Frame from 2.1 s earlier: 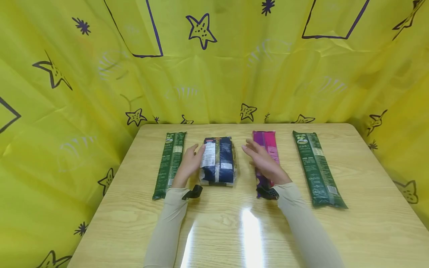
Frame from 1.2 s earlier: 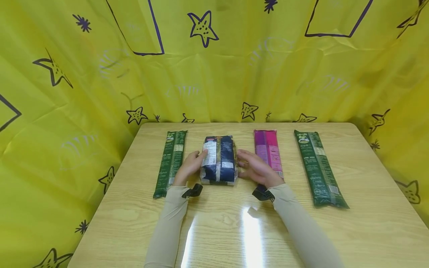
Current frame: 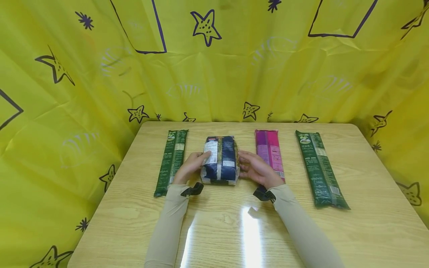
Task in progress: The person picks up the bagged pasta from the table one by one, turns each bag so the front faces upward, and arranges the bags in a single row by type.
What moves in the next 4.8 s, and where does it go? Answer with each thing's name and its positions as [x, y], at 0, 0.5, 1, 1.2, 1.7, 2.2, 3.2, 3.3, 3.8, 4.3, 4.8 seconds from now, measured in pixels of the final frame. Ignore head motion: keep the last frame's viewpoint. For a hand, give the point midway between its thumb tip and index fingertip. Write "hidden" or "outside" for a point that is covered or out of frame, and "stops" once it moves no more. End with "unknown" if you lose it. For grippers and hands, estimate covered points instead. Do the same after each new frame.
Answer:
navy and clear Agnesi pasta bag: [220, 159] [221, 159] [222, 157] [222, 157] [223, 156] [224, 157] [224, 159] [225, 159] [226, 158] [229, 156] [233, 155]
left hand: [213, 156] [212, 152] [214, 152] [215, 152] [215, 150] [215, 150] [217, 150] [218, 150] [220, 151] [224, 152] [227, 152]
right hand: [241, 153] [239, 154] [242, 152] [243, 151] [243, 150] [243, 152] [244, 154] [244, 154] [244, 153] [247, 151] [251, 148]

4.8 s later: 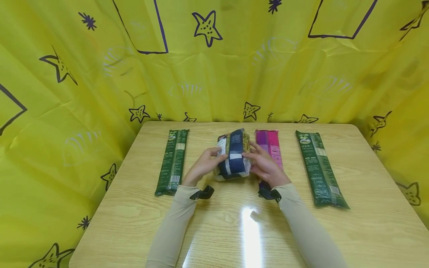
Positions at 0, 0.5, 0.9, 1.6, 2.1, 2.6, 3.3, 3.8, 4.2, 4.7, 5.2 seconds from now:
navy and clear Agnesi pasta bag: [233, 154] [237, 153] [238, 152] [235, 152] [231, 152] [227, 152] [223, 151] [219, 151] [217, 151] [214, 153] [214, 153]
left hand: [228, 152] [230, 151] [232, 152] [230, 150] [227, 150] [224, 149] [219, 144] [217, 145] [213, 145] stops
right hand: [251, 148] [253, 146] [253, 144] [247, 143] [243, 143] [239, 144] [234, 147] [231, 148] [236, 149] [239, 149] [238, 154]

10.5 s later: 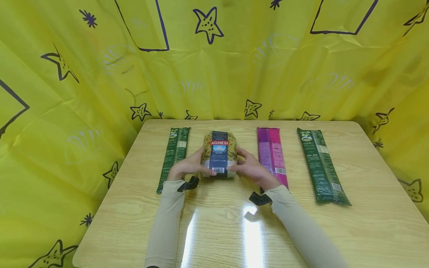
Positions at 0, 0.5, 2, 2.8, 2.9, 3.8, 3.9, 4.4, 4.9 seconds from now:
navy and clear Agnesi pasta bag: [219, 154] [219, 154] [221, 145] stops
left hand: [214, 157] [214, 157] [217, 150] [216, 151] [216, 150] [227, 135] [234, 134] [254, 140] [257, 147]
right hand: [235, 158] [236, 160] [239, 152] [239, 151] [240, 151] [270, 129] [272, 128] [282, 129] [284, 132]

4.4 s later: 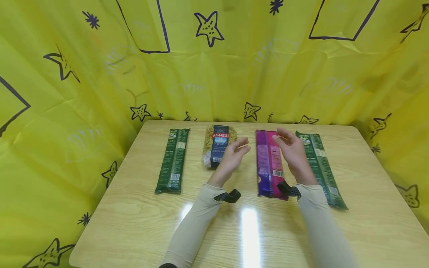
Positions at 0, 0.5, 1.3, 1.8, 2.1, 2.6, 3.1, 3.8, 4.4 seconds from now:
left hand: [252, 143] [256, 149] [260, 158] stops
right hand: [280, 132] [283, 135] [281, 142] [281, 142] [282, 143] [279, 144] stops

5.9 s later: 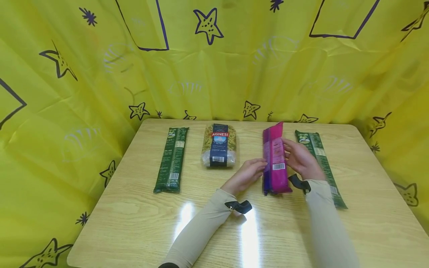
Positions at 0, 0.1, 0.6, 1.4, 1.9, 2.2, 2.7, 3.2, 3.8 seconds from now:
pink and purple spaghetti bag: [275, 159] [274, 158] [270, 157] [259, 157] stops
left hand: [271, 163] [270, 163] [270, 162] [268, 162] [267, 161] [266, 160] [265, 160] [265, 159] [263, 156]
right hand: [284, 138] [283, 138] [276, 139] [269, 143] [270, 143] [272, 142] [274, 141] [275, 143] [267, 148]

